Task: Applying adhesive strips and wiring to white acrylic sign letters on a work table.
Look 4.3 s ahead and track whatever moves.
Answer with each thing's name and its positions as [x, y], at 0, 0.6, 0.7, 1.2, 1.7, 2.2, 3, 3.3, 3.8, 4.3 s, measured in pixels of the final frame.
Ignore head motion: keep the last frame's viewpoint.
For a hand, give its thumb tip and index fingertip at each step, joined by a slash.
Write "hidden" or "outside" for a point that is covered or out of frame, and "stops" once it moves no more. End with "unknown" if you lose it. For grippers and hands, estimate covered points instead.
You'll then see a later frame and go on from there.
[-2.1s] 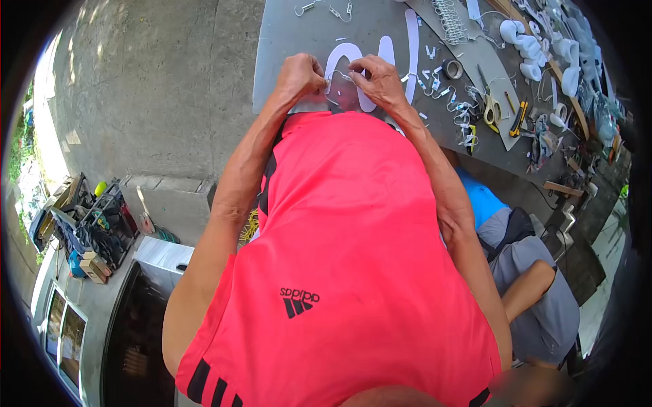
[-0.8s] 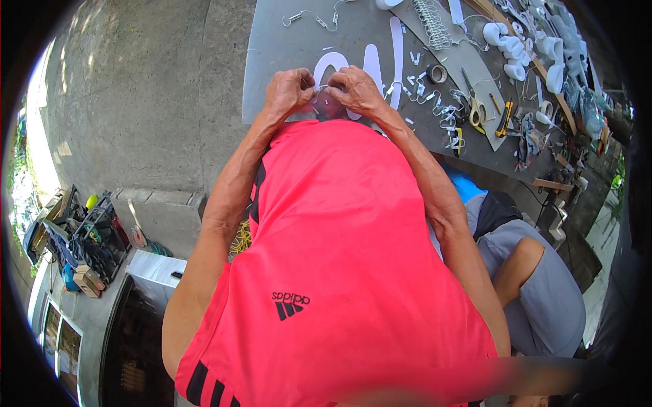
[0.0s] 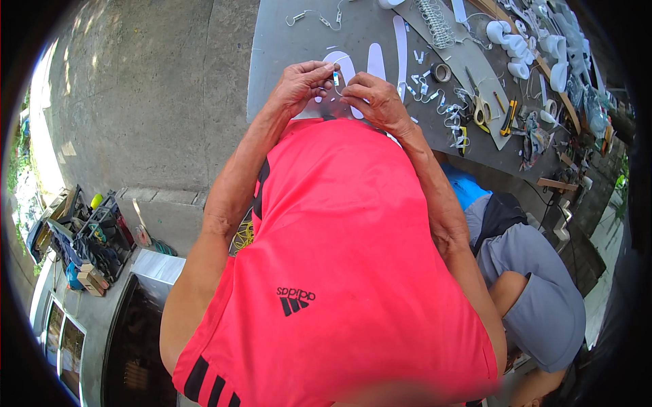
wired string of white LED modules: [405, 90] [408, 93] [409, 94] [410, 95] [391, 96] [403, 92] [416, 100] [411, 94] [415, 102] [413, 102]
left hand: [329, 67]/[336, 69] [336, 75]/[337, 75] [336, 76]/[337, 77] [341, 76]/[343, 78] [337, 74]/[338, 78] [326, 67]/[330, 68] [325, 83]/[327, 83] [326, 98]/[329, 99] [323, 106]/[306, 98] [323, 96]/[311, 90]
right hand: [344, 102]/[345, 95] [342, 83]/[347, 81] [342, 82]/[346, 82] [346, 86]/[348, 85] [378, 60]/[376, 60] [461, 60]/[454, 54] [348, 95]/[348, 85] [345, 95]/[342, 89] [324, 84]/[325, 78] [327, 82]/[325, 76]

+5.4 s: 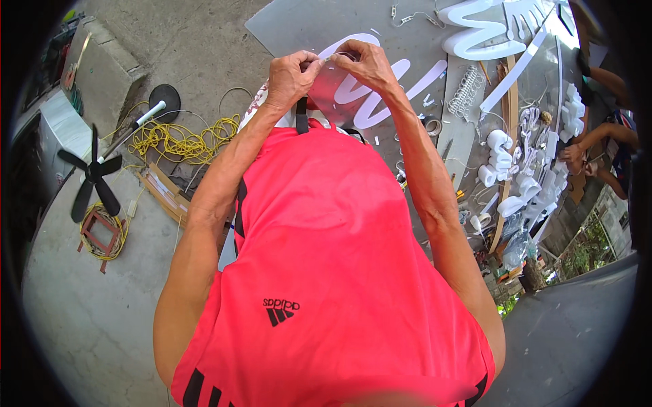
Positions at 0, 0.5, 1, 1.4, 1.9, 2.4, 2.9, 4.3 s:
wired string of white LED modules: [392, 112] [395, 132] [396, 134] [396, 135] [396, 135] [395, 135] [395, 136] [398, 120]
left hand: [321, 61]/[318, 60] [320, 64]/[315, 57] [321, 60]/[315, 53] [324, 58]/[320, 53] [325, 58]/[320, 53] [324, 58]/[321, 54] [325, 57]/[321, 56] [340, 47]/[333, 46]
right hand: [335, 59]/[339, 54] [336, 51]/[341, 48] [336, 49]/[341, 46] [337, 49]/[341, 45] [337, 50]/[340, 46] [337, 49]/[340, 45] [337, 48]/[341, 45] [348, 67]/[357, 60]

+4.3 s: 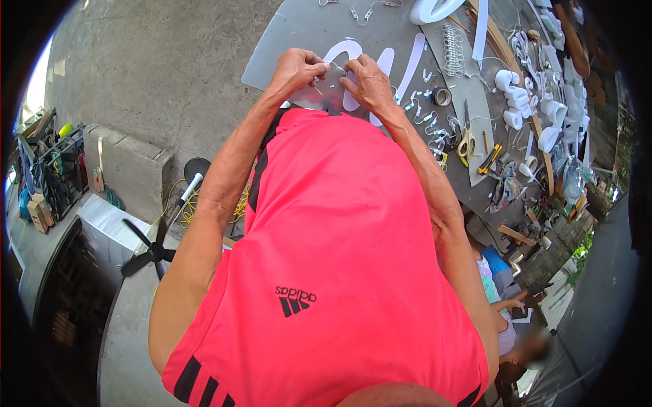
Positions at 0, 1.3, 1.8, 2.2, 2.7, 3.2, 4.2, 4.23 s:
wired string of white LED modules: [410, 105] [412, 102] [409, 101] [408, 99] [399, 91] stops
left hand: [329, 66]/[323, 67] [332, 70]/[331, 77] [328, 59]/[329, 63] [328, 65]/[327, 70] [325, 70]/[324, 54] [325, 70]/[323, 57] [321, 81]/[326, 58] [322, 80]/[326, 58]
right hand: [345, 79]/[349, 70] [340, 73]/[341, 78] [346, 77]/[350, 70] [345, 57]/[347, 55] [340, 52]/[342, 50] stops

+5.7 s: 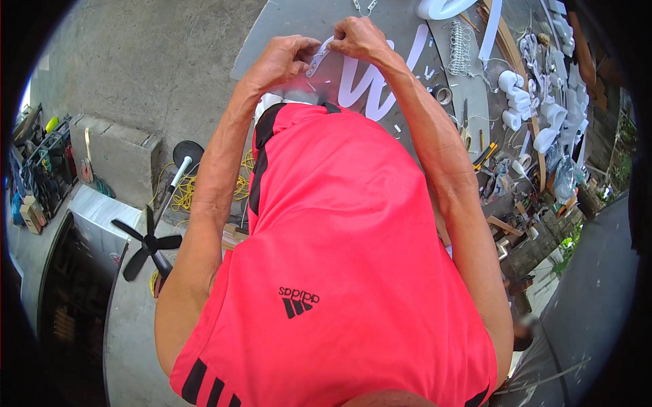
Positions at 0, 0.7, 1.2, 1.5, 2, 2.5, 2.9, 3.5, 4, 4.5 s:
wired string of white LED modules: [416, 86] [422, 93] [411, 92] [409, 92] [389, 93] [411, 100] [392, 91] [381, 88] stops
left hand: [312, 69]/[320, 46] [323, 48]/[318, 40] [342, 49]/[341, 57] [344, 54]/[338, 64] [342, 55]/[337, 63] [338, 48]/[336, 55] [328, 50]/[326, 33] [320, 53]/[319, 37] [322, 51]/[321, 36] [325, 49]/[323, 36]
right hand: [331, 48]/[341, 42] [356, 54]/[355, 48] [350, 62]/[349, 55] [343, 68]/[347, 64] [367, 50]/[366, 48] [353, 62]/[359, 59] [353, 42]/[358, 44] [337, 45]/[339, 48] [339, 41]/[341, 43] [339, 41]/[340, 42]

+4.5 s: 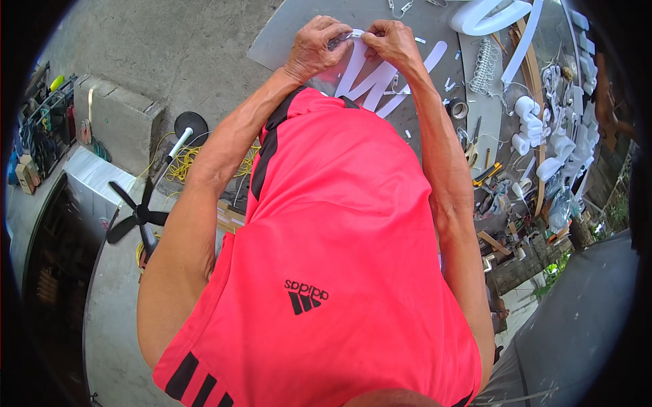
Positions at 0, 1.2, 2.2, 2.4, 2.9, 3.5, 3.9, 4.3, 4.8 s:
wired string of white LED modules: [400, 91] [400, 91] [400, 90] [399, 90] [411, 89] [392, 103] [392, 112] [403, 116] [408, 115]
left hand: [349, 42]/[349, 29] [348, 43]/[350, 30] [348, 44]/[356, 32] [348, 46]/[357, 35] [351, 43]/[357, 35] [356, 63]/[355, 49] [380, 65]/[377, 59] [380, 66]/[380, 66] [380, 69]/[381, 68]

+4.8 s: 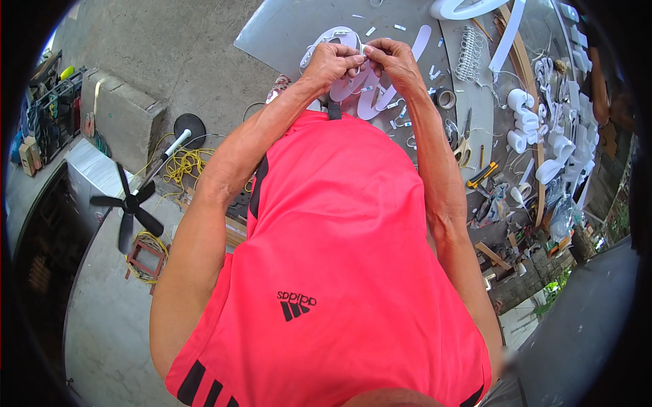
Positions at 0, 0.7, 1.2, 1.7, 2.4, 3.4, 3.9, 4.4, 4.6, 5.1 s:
white cursive acrylic letter W: [367, 76] [367, 76] [367, 76] [378, 50] stops
wired string of white LED modules: [392, 105] [384, 103] [381, 104] [399, 103] [403, 104] [404, 105] [405, 105] [404, 106] [403, 108] [397, 122]
left hand: [362, 58]/[364, 59] [366, 57]/[360, 57] [343, 38]/[343, 27] [338, 37]/[341, 21] [337, 39]/[352, 34] [342, 43]/[349, 38] [342, 40]/[348, 39] [340, 40]/[357, 20] [347, 45]/[356, 22] [349, 44]/[360, 28]
right hand: [367, 48]/[364, 51] [376, 59]/[375, 55] [370, 57]/[371, 60] [357, 55]/[355, 59] [355, 55]/[353, 60] [353, 56]/[352, 60] [354, 55]/[352, 59] [354, 53]/[351, 59] [352, 52]/[351, 59] [371, 79]/[369, 76]

